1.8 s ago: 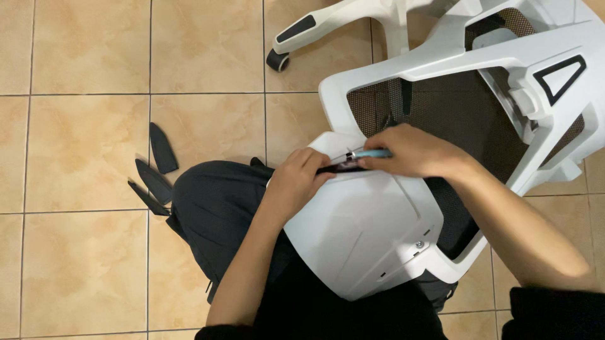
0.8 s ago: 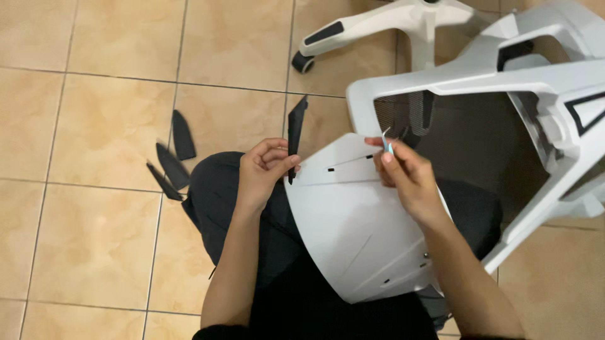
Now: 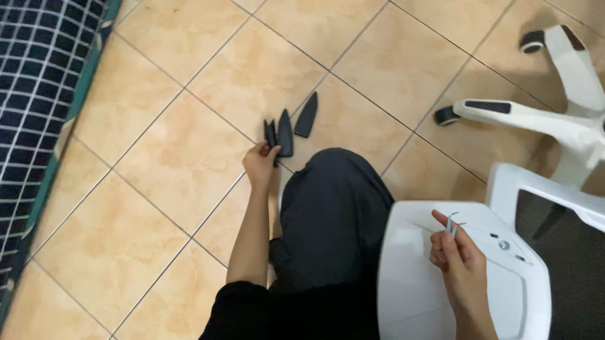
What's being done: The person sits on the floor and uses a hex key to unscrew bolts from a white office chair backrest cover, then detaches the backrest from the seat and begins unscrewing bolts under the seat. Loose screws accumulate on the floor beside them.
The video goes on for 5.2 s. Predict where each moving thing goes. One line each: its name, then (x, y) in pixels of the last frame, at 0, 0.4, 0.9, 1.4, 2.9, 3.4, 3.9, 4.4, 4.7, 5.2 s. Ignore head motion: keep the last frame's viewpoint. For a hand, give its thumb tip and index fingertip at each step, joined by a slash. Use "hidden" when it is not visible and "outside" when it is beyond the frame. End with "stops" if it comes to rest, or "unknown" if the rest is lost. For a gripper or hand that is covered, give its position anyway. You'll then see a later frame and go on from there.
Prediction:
black plastic trim strip: (271, 137) (310, 136) stops
light blue tweezers: (451, 226) (583, 284) (546, 319) outside (424, 165) stops
silver hex key: hidden hidden hidden hidden (404, 181) (487, 253) (531, 233) (528, 230) (524, 230) (541, 227)
white mesh chair backrest with cover: (520, 264) (520, 264) (544, 282) (533, 295) (539, 278) (539, 278) (551, 290) (563, 279) (567, 278) (591, 286)
left hand: (278, 146)/(264, 140) (391, 191)/(385, 174) (442, 198)/(421, 184) (456, 210)/(430, 194) (398, 193)/(396, 185) (479, 269)/(480, 264) (517, 206)/(490, 193) (508, 207)/(482, 195) (509, 207)/(481, 196) (542, 241)/(556, 219)
right hand: (446, 233)/(436, 215) (559, 290)/(552, 280) (519, 303)/(520, 300) (500, 319)/(502, 322) (462, 167)/(465, 160) (490, 260)/(495, 251) (531, 234)/(533, 228) (528, 233)/(533, 227) (526, 239)/(526, 230) (546, 249)/(551, 223)

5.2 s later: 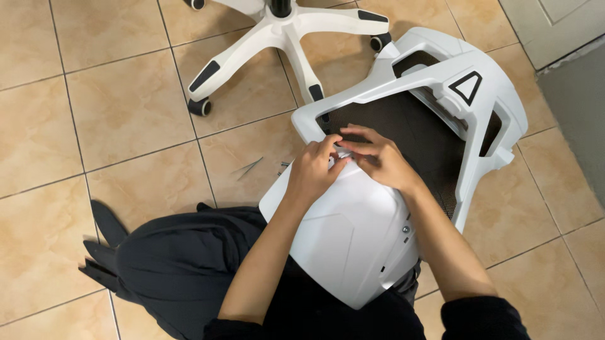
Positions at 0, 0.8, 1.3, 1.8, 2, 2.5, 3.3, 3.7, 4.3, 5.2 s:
silver hex key: (338, 151) (353, 146) (344, 155) (340, 157) (337, 157) (331, 173) (332, 154) (321, 160) (357, 165) (342, 173)
white mesh chair backrest with cover: (397, 161) (401, 155) (402, 153) (403, 155) (405, 153) (409, 149) (398, 149) stops
left hand: (349, 160)/(339, 138) (336, 164)/(354, 142) (333, 164)/(347, 143) (330, 167)/(340, 143) (329, 167)/(339, 143) (329, 192)/(316, 190) (354, 165)/(342, 135) (315, 190)/(301, 159) (366, 201)/(355, 171) (354, 221)/(348, 188)
right hand: (357, 160)/(339, 144) (366, 148)/(367, 154) (368, 146)/(366, 157) (368, 146)/(366, 155) (368, 145)/(366, 155) (368, 147)/(367, 150) (375, 139)/(361, 150) (375, 138)/(361, 149) (375, 136)/(360, 149) (387, 129)/(364, 138)

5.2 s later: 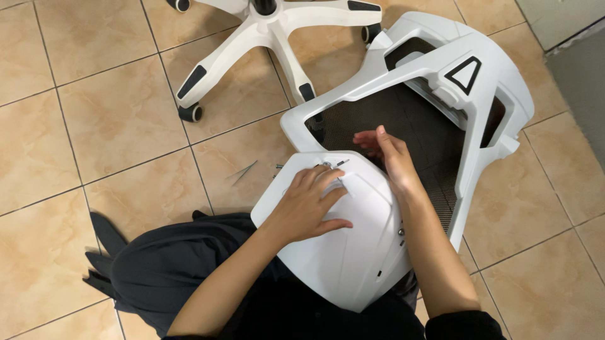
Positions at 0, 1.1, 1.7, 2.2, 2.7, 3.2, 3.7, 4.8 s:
silver hex key: (335, 178) (343, 173) (312, 168) (338, 157) (311, 179) (324, 153) (324, 181) (338, 170)
left hand: (349, 227)/(342, 193) (359, 221)/(353, 184) (305, 203)/(292, 169) (363, 197)/(356, 157) (306, 221)/(297, 184) (348, 168)/(339, 136) (322, 235)/(316, 196) (362, 216)/(360, 179)

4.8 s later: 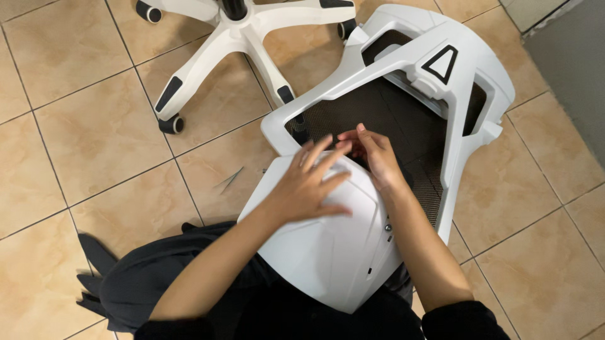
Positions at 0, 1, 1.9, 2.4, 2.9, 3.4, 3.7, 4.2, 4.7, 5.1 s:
silver hex key: (323, 168) (316, 155) (329, 153) (293, 143) (295, 157) (296, 159) (274, 160) (317, 164) (312, 163) (335, 164)
silver bolt: hidden hidden hidden (307, 167) (303, 160) (317, 174) (323, 171) (276, 161) (207, 167) (224, 167)
left hand: (350, 214)/(346, 176) (340, 169)/(328, 144) (327, 168)/(335, 158) (307, 173)/(301, 165) (302, 166)/(295, 156) (317, 180)/(309, 174) (288, 171)/(280, 180) (282, 159)/(266, 165) (207, 161)/(197, 163) (233, 185)/(247, 195)
right hand: (361, 125)/(343, 138) (357, 125)/(338, 138) (359, 125)/(340, 138) (356, 125)/(338, 140) (352, 127)/(336, 141) (324, 179)/(323, 169) (329, 174)/(328, 165) (323, 173)/(323, 158) (319, 163)/(320, 153) (337, 167)/(334, 160)

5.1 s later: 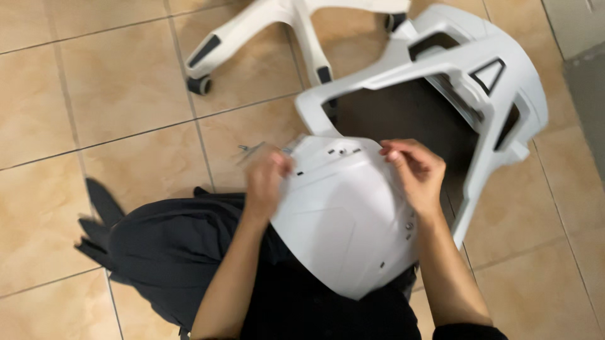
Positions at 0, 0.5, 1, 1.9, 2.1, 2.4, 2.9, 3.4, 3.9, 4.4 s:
silver hex key: (383, 151) (440, 227) (440, 222) (435, 219) (441, 220) (443, 217) (430, 194) (419, 232) (442, 206) (416, 229)
left hand: (276, 156)/(285, 169) (431, 238)/(435, 206) (429, 236)/(433, 179) (434, 222)/(428, 218) (437, 222)/(431, 218) (436, 217)/(429, 215) (423, 225)/(426, 215) (422, 166)/(422, 145) (416, 164)/(408, 158) (414, 161)/(409, 158)
right hand: (385, 154)/(383, 146) (447, 236)/(448, 226) (456, 231)/(454, 225) (452, 224)/(452, 229) (462, 216)/(452, 224) (462, 210)/(445, 219) (428, 198)/(436, 200) (390, 249)/(401, 247) (434, 208)/(446, 212) (389, 244)/(397, 238)

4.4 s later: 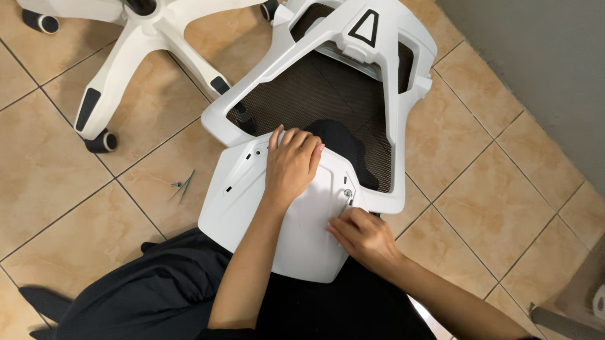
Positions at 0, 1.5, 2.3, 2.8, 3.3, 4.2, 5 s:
silver hex key: (347, 205) (363, 176) (366, 180) (356, 204) (333, 179) (343, 200) (340, 200)
right hand: (330, 228)/(334, 220) (372, 173)/(374, 168) (376, 187)/(377, 184) (364, 230)/(359, 225) (338, 195)/(331, 190) (336, 223)/(328, 220) (335, 228)/(325, 223)

